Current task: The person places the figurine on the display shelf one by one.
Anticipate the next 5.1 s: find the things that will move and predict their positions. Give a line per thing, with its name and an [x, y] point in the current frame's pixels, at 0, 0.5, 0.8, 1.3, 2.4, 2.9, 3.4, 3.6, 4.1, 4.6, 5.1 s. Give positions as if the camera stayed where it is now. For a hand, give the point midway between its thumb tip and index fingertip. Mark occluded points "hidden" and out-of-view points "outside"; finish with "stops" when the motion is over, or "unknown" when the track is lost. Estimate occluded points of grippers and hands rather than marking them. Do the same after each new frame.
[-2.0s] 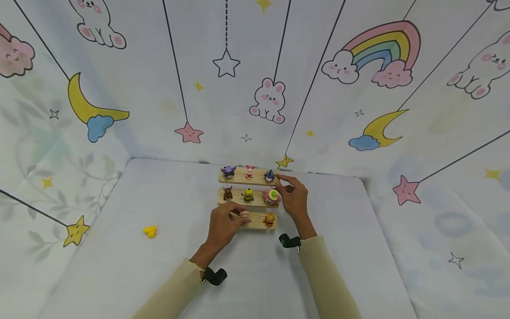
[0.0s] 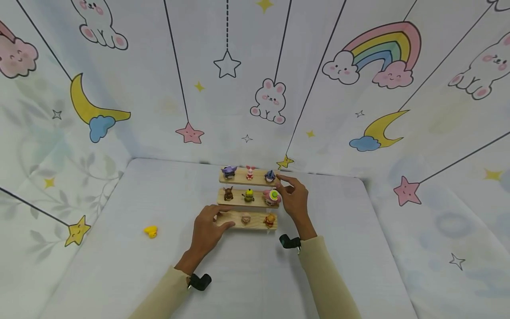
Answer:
small yellow figurine: [151, 232] [151, 232] [151, 232] [151, 232] [155, 228] [159, 224] [163, 221] [164, 220] [186, 214] [209, 214] [223, 217]
left hand: [234, 217] [211, 217] [195, 218] [166, 223] [153, 228] [161, 222] [163, 221] [166, 221] [188, 213] [213, 213] [227, 216]

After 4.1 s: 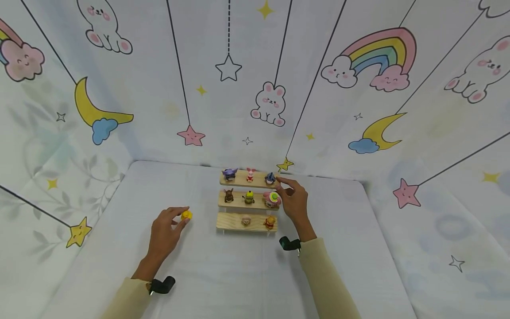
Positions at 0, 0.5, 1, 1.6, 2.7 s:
small yellow figurine: [186, 215] [209, 215] [223, 219] [228, 219] [229, 218]
left hand: [189, 215] [213, 215] [227, 218] [233, 219] [233, 219]

